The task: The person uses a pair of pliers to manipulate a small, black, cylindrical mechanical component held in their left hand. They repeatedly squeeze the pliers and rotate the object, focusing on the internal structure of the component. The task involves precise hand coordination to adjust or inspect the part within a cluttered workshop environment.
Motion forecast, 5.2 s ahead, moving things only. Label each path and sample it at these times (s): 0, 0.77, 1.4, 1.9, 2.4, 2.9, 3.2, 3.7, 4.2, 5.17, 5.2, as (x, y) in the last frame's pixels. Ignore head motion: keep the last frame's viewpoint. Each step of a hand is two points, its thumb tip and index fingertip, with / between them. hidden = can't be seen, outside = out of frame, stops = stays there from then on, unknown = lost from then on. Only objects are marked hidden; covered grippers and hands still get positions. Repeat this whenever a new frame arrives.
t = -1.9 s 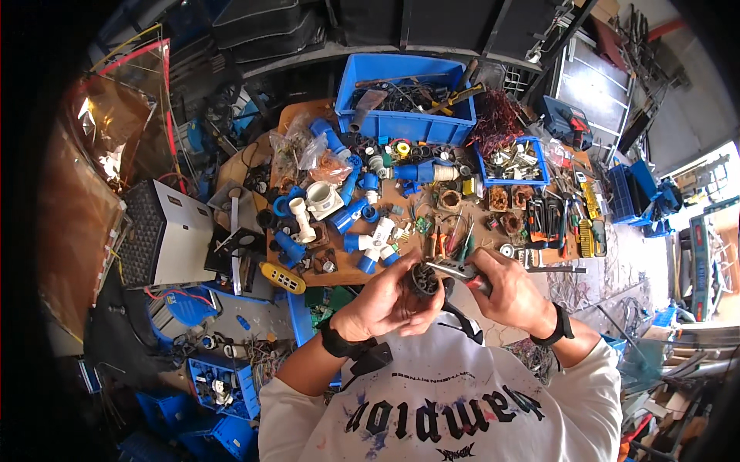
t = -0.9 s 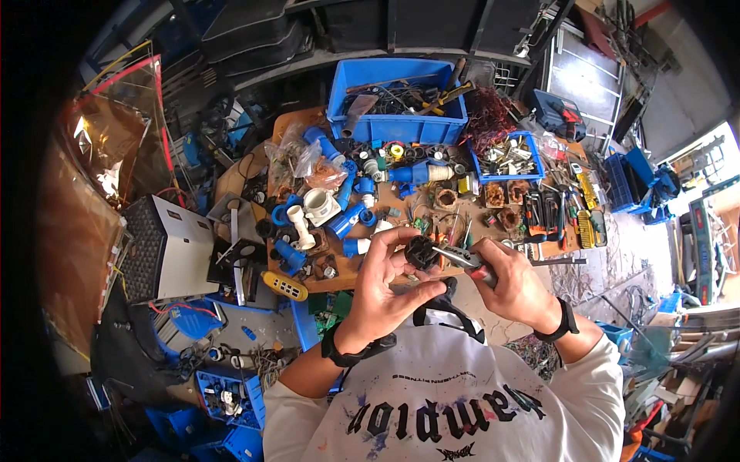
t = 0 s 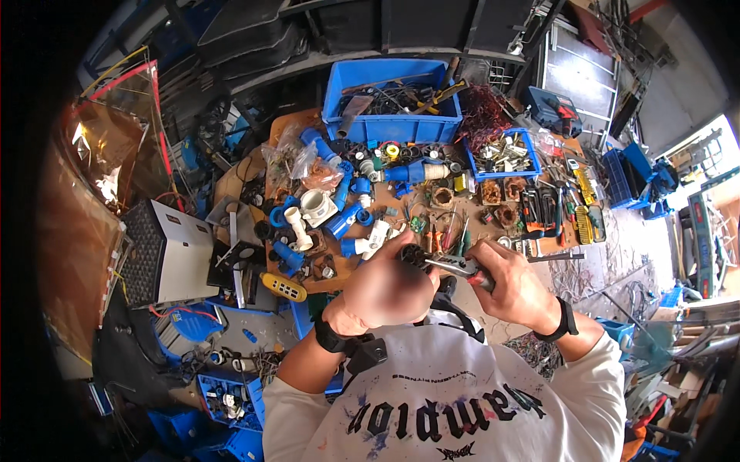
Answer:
black cylindrical component: (413, 258) (423, 260) (412, 248) (425, 255) (421, 240) (432, 263) (432, 263) (469, 255) (572, 228) (604, 220) (607, 217)
pliers with red and gray handles: (468, 269) (470, 259) (468, 262) (473, 256) (477, 251) (479, 259) (481, 258) (509, 262) (577, 245) (602, 234) (604, 232)
left hand: (396, 229)/(430, 281) (408, 252)/(431, 242) (426, 265)/(412, 229) (440, 269)/(423, 232) (398, 234)/(431, 234) (420, 264)/(437, 244) (414, 263)/(438, 241) (447, 218)/(489, 265) (582, 239)/(572, 227) (602, 206)/(602, 221) (610, 211)/(599, 212)
right hand: (475, 276)/(471, 259) (475, 269)/(474, 249) (474, 273)/(472, 251) (479, 265)/(477, 245) (485, 266)/(482, 242) (490, 266)/(484, 246) (485, 273)/(483, 246) (514, 274)/(510, 247) (578, 256)/(581, 235) (602, 240)/(607, 224) (603, 239)/(608, 223)

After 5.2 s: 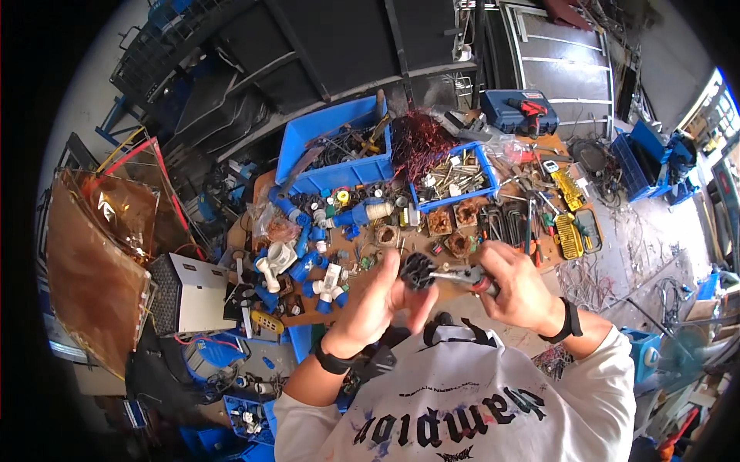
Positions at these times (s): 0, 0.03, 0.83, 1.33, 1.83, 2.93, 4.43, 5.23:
black cylindrical component: (417, 271) (421, 267) (431, 277) (429, 265) (425, 285) (419, 263) (436, 262) (422, 267)
left hand: (390, 259)/(432, 269) (394, 265)/(431, 257) (448, 303)/(425, 248) (417, 272)/(439, 256) (404, 247)/(441, 307) (441, 283)/(411, 239) (434, 281)/(445, 237) (438, 283)/(413, 257)
right hand: (480, 284)/(476, 264) (482, 282)/(479, 262) (491, 280)/(484, 260) (487, 284)/(486, 263) (483, 281)/(474, 259) (478, 280)/(470, 257) (468, 319)/(475, 318) (473, 299)/(478, 287)

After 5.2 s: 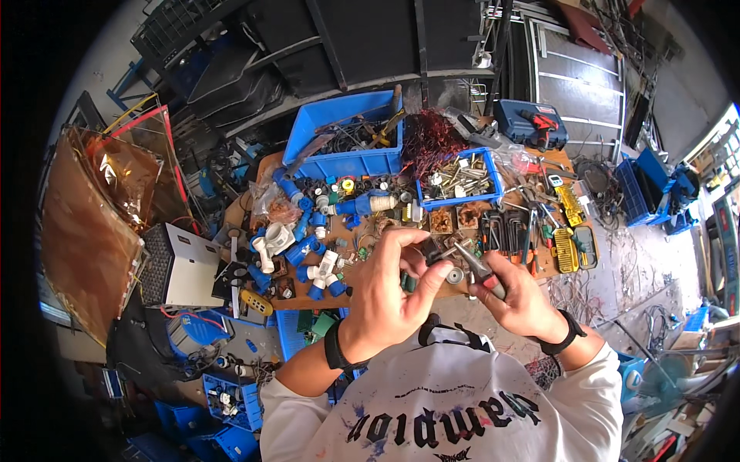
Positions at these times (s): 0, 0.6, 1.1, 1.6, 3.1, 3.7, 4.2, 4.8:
black cylindrical component: (434, 251) (426, 277) (333, 259) (292, 272) (264, 260) (275, 265) (278, 271) (260, 266)
pliers with red and gray handles: (481, 271) (474, 273) (405, 272) (335, 280) (306, 269) (313, 274) (311, 277) (318, 284)
left hand: (448, 267)/(425, 241) (442, 298)/(422, 252) (328, 269)/(339, 237) (304, 288)/(300, 272) (271, 267)/(267, 248) (287, 269)/(272, 245) (290, 275)/(278, 258) (263, 284)/(269, 258)
right hand: (476, 293)/(482, 281) (480, 284)/(477, 264) (413, 287)/(406, 267) (342, 288)/(334, 269) (309, 284)/(310, 264) (306, 291)/(318, 274) (310, 290)/(316, 276) (316, 299)/(319, 280)

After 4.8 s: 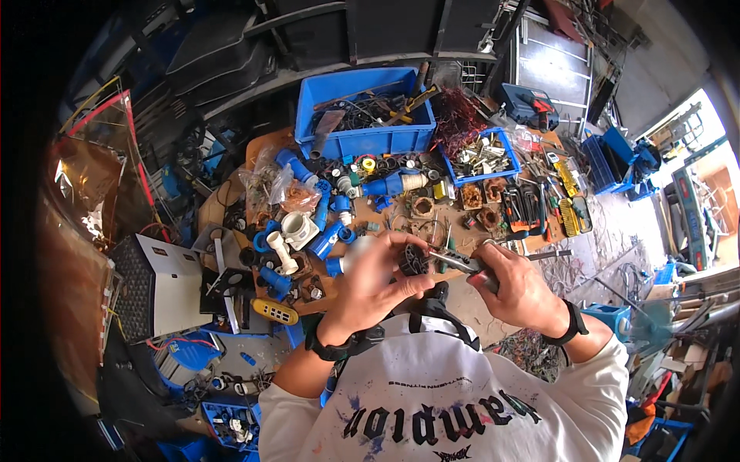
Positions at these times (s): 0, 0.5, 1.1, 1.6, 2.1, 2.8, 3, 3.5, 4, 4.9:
black cylindrical component: (414, 260) (426, 265) (480, 245) (552, 226) (570, 226) (582, 227) (578, 231) (579, 232) (585, 228) (579, 221)
pliers with red and gray handles: (475, 268) (480, 269) (519, 245) (567, 232) (579, 223) (586, 228) (587, 232) (587, 229) (589, 224) (588, 221)
left hand: (434, 282)/(423, 248) (423, 271)/(430, 237) (494, 267)/(475, 222) (547, 213)/(558, 232) (567, 221)/(568, 225) (577, 219)/(583, 228) (562, 212)/(591, 231) (573, 219)/(578, 234) (596, 237)/(577, 218) (570, 207)/(584, 226)
right hand: (476, 284)/(476, 262) (484, 281)/(483, 261) (521, 256)/(524, 237) (570, 243)/(570, 225) (583, 233)/(580, 216) (589, 234)/(588, 218) (590, 239)/(590, 222) (590, 235)/(589, 221) (592, 231)/(592, 217) (590, 228)/(589, 213)

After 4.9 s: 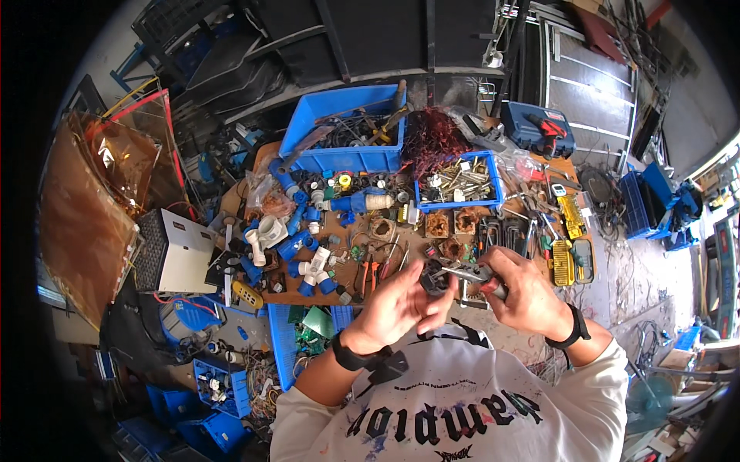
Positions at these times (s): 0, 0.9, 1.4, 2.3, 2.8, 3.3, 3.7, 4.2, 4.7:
black cylindrical component: (435, 277) (428, 276) (437, 295) (429, 281) (404, 281) (309, 276) (279, 266) (266, 272) (259, 280)
pliers with red and gray handles: (484, 278) (483, 276) (480, 287) (484, 275) (449, 276) (358, 273) (321, 271) (310, 283) (302, 289)
left hand: (410, 257)/(455, 285) (399, 277)/(439, 265) (411, 276)/(456, 300) (440, 297)/(432, 256) (378, 268)/(420, 290) (295, 260)/(323, 279) (283, 284)/(274, 253) (260, 279)/(270, 258) (247, 268)/(271, 272)
right hand: (490, 289)/(484, 268) (492, 287)/(483, 266) (488, 296)/(480, 273) (491, 290)/(488, 269) (461, 290)/(449, 270) (365, 281)/(359, 265) (325, 285)/(322, 270) (312, 292)/(310, 276) (304, 299)/(301, 281)

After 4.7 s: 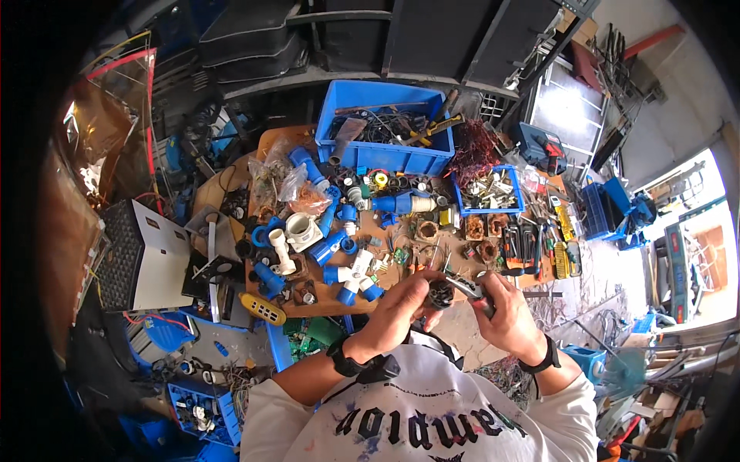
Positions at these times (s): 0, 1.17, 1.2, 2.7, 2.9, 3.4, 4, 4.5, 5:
black cylindrical component: (439, 293) (425, 296) (425, 298) (418, 291) (418, 292) (422, 297) (423, 288) (423, 290) (432, 290)
left hand: (423, 281)/(449, 281) (429, 305)/(428, 275) (428, 306)/(430, 278) (401, 275)/(431, 298) (400, 264)/(432, 306) (404, 267)/(435, 316) (421, 297)/(431, 280) (436, 310)/(425, 270) (424, 293)/(430, 269)

